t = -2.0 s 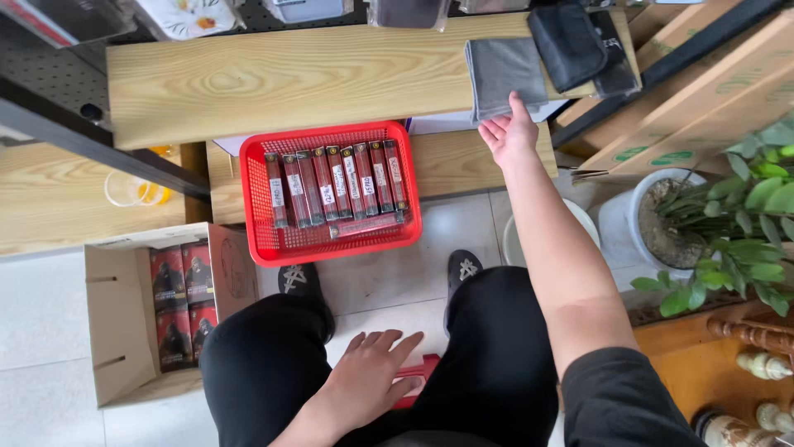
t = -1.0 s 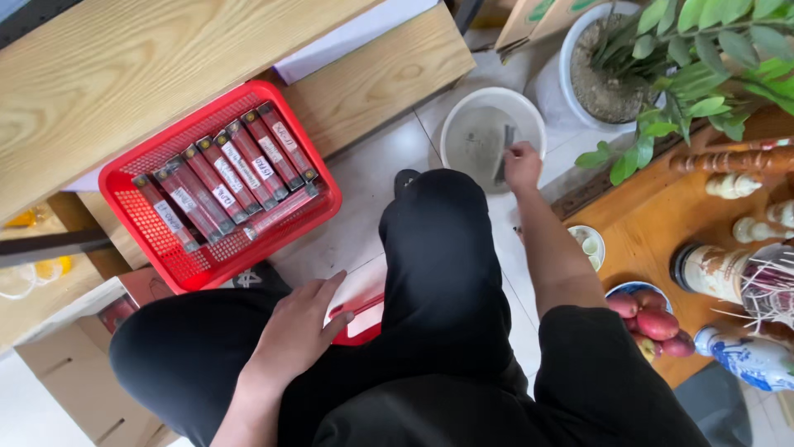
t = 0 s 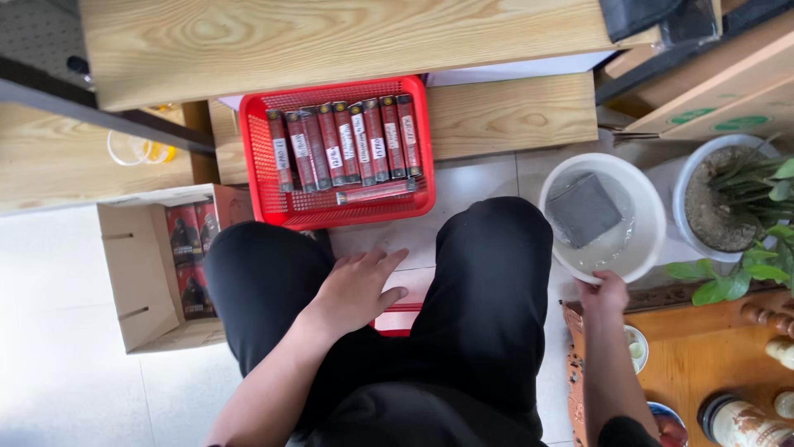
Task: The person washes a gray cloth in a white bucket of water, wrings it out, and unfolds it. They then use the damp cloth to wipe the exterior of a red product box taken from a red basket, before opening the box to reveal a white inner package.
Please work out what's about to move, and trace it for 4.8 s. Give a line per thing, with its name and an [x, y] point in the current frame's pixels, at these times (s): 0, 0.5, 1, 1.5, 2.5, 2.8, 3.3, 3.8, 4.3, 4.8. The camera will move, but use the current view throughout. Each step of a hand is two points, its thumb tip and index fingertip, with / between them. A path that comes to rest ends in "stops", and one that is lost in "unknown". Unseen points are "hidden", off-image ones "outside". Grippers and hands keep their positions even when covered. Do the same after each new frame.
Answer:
gray cloth: [583, 211] [623, 191] [427, 194] [385, 256] [396, 242] [394, 244] [396, 255] [392, 259] [396, 247] [395, 262]
white plastic bucket: [602, 219] [681, 188] [469, 169] [389, 241] [384, 273] [394, 250] stops
left hand: [403, 290]/[406, 252] [369, 280]/[360, 243] [245, 218]/[268, 171] [286, 198]/[296, 177] [300, 243]/[299, 200] [362, 261]/[351, 258] [365, 252]/[359, 247] [346, 242]/[336, 240] [357, 257]/[354, 253] [374, 207]/[392, 222]
right hand: [597, 269]/[607, 277] [714, 295]/[735, 266] [542, 255]/[554, 224] [454, 299]/[461, 280] [383, 291]/[377, 271] [396, 252]/[400, 253] [405, 247]/[414, 237] [408, 236]/[425, 236] [422, 251]/[419, 228] [390, 228]/[382, 240]

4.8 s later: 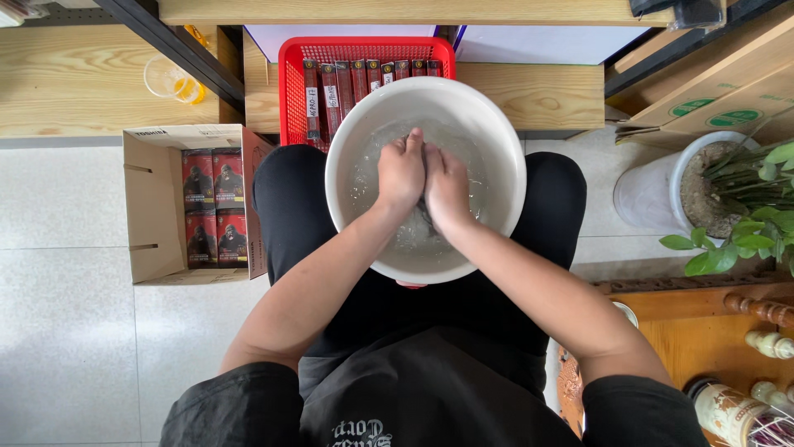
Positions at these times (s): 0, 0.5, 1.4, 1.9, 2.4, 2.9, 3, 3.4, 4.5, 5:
gray cloth: [424, 192] [436, 198] [429, 179] [431, 207] [421, 205] [422, 175] [416, 171] [420, 174] [431, 179] [421, 197]
left hand: [413, 133]/[424, 156] [436, 160]/[441, 182] [420, 136]/[418, 145] [430, 144]/[440, 162] [406, 137]/[423, 154] [408, 164]/[385, 150] [409, 174]/[377, 134] [388, 181]/[387, 176] [419, 145]/[437, 169] [409, 128]/[422, 151]
right hand: [430, 148]/[418, 164] [447, 126]/[438, 149] [445, 128]/[444, 151] [437, 131]/[425, 154] [422, 145]/[406, 168] [436, 168]/[448, 122] [440, 177]/[435, 144] [449, 179]/[451, 171] [434, 120]/[425, 145] [425, 138]/[413, 167]

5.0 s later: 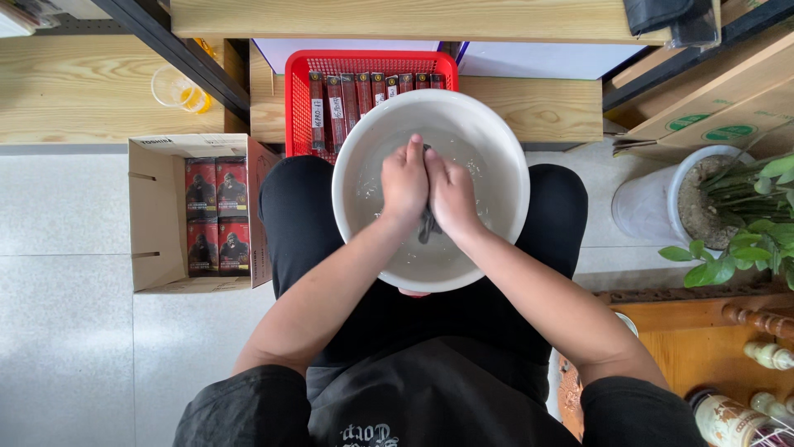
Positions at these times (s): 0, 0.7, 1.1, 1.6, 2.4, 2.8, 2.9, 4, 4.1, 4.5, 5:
gray cloth: [428, 209] [432, 177] [428, 176] [435, 203] [430, 179] [434, 188] [435, 176] [439, 201] [424, 202] [424, 212] [426, 172]
left hand: [416, 142]/[429, 163] [404, 167]/[398, 166] [421, 129]/[434, 147] [428, 152]/[442, 170] [416, 172]/[402, 161] [406, 165]/[400, 166] [425, 149]/[419, 158] [430, 152]/[445, 174] [418, 145]/[433, 161] [420, 140]/[429, 158] [398, 199]/[408, 169]
right hand: [432, 151]/[420, 180] [450, 167]/[455, 151] [439, 145]/[435, 168] [442, 130]/[438, 151] [444, 182]/[453, 167] [456, 159]/[455, 162] [454, 136]/[454, 149] [442, 125]/[437, 152] [431, 145]/[426, 170] [425, 149]/[421, 178] [431, 215]/[422, 186]

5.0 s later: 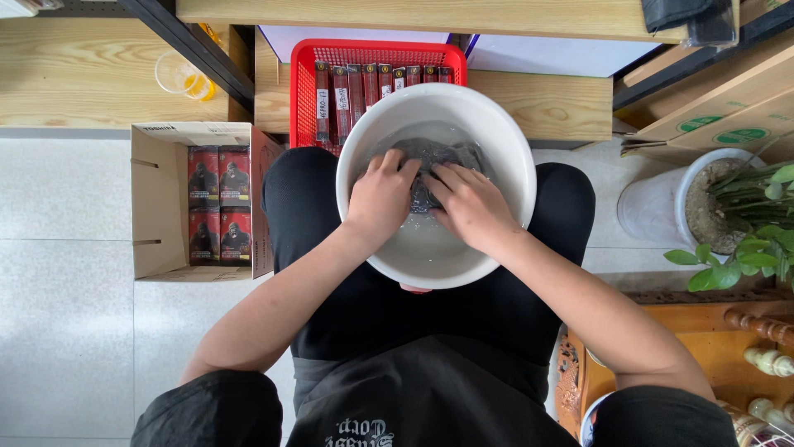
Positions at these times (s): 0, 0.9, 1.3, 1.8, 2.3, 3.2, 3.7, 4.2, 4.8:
gray cloth: [432, 168] [443, 182] [431, 203] [432, 194] [449, 184] [440, 170] [435, 160] [430, 157] [452, 172]
left hand: [402, 194]/[413, 164] [416, 175]/[419, 173] [415, 188]/[413, 189] [422, 208]/[417, 186] [446, 208]/[463, 167] [432, 155]/[434, 148] [421, 166]/[426, 135] [414, 159]/[426, 119] [411, 192]/[446, 144]
right hand: [436, 211]/[428, 181] [474, 151]/[460, 140] [458, 190]/[450, 178] [453, 198]/[451, 191] [455, 148]/[475, 179] [475, 184]/[484, 182] [440, 181]/[438, 148] [424, 157]/[436, 124] [436, 195]/[436, 177]

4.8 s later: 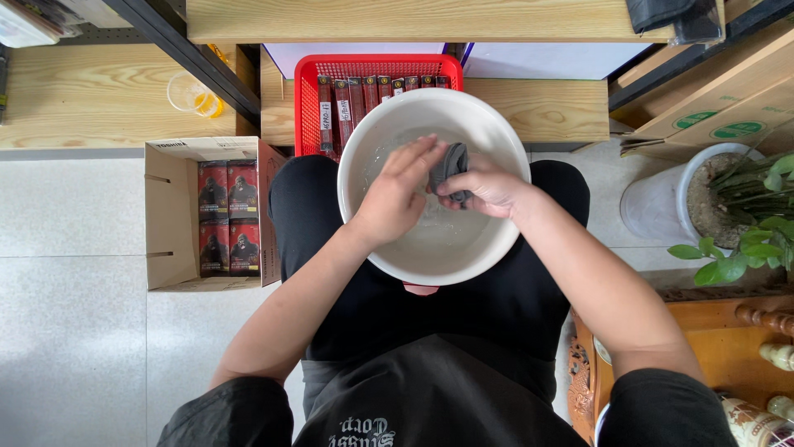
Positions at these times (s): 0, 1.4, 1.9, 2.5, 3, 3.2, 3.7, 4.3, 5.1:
gray cloth: [450, 171] [431, 192] hidden hidden [431, 183] [431, 182] hidden hidden [421, 165]
left hand: [411, 192]/[443, 144] [431, 200]/[425, 202] [454, 188]/[446, 151] [417, 199]/[415, 195] [429, 205]/[428, 207] [431, 206]/[434, 205] [441, 177]/[459, 148] [423, 193]/[423, 194] [441, 190]/[426, 180]
right hand: [435, 195]/[435, 177] [441, 176]/[441, 180] [438, 212]/[444, 203] [436, 180]/[445, 190] [446, 152]/[448, 168] [450, 154]/[449, 167] [445, 196]/[461, 194] [435, 173]/[446, 184] [447, 147]/[443, 158]

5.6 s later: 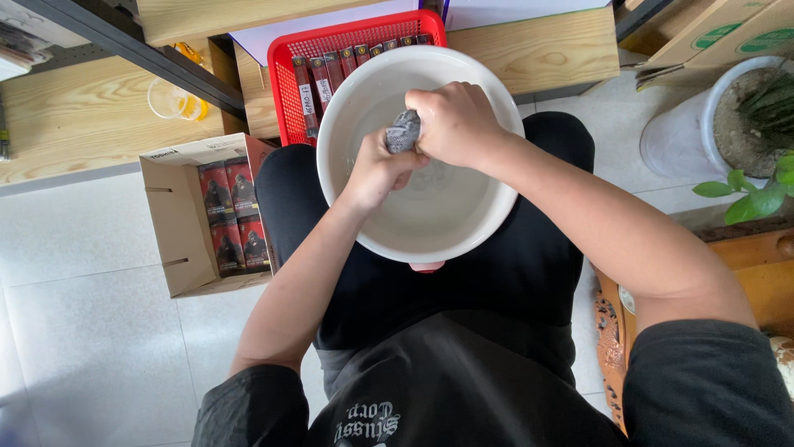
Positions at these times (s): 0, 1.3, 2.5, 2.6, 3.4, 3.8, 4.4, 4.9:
gray cloth: [402, 132] [373, 122] [326, 19] [346, 38] [380, 82] [400, 71] [408, 81] [406, 68]
white plastic bucket: [421, 154] [420, 156] [609, 47] [651, 50] [614, 149] [605, 154] [602, 126] [602, 126]
left hand: [423, 162]/[402, 157] [385, 133]/[377, 122] [333, 2]/[319, 11] [355, 23]/[344, 26] [387, 79]/[375, 72] [408, 71]/[396, 54] [404, 81]/[402, 66] [387, 112]/[386, 52]
right hand: [424, 144]/[429, 124] [463, 91]/[467, 40] [733, 34]/[770, 4] [772, 56]/outside [609, 200]/[617, 198] [594, 196]/[594, 201] [656, 50]/[665, 36] [435, 33]/[429, 26]

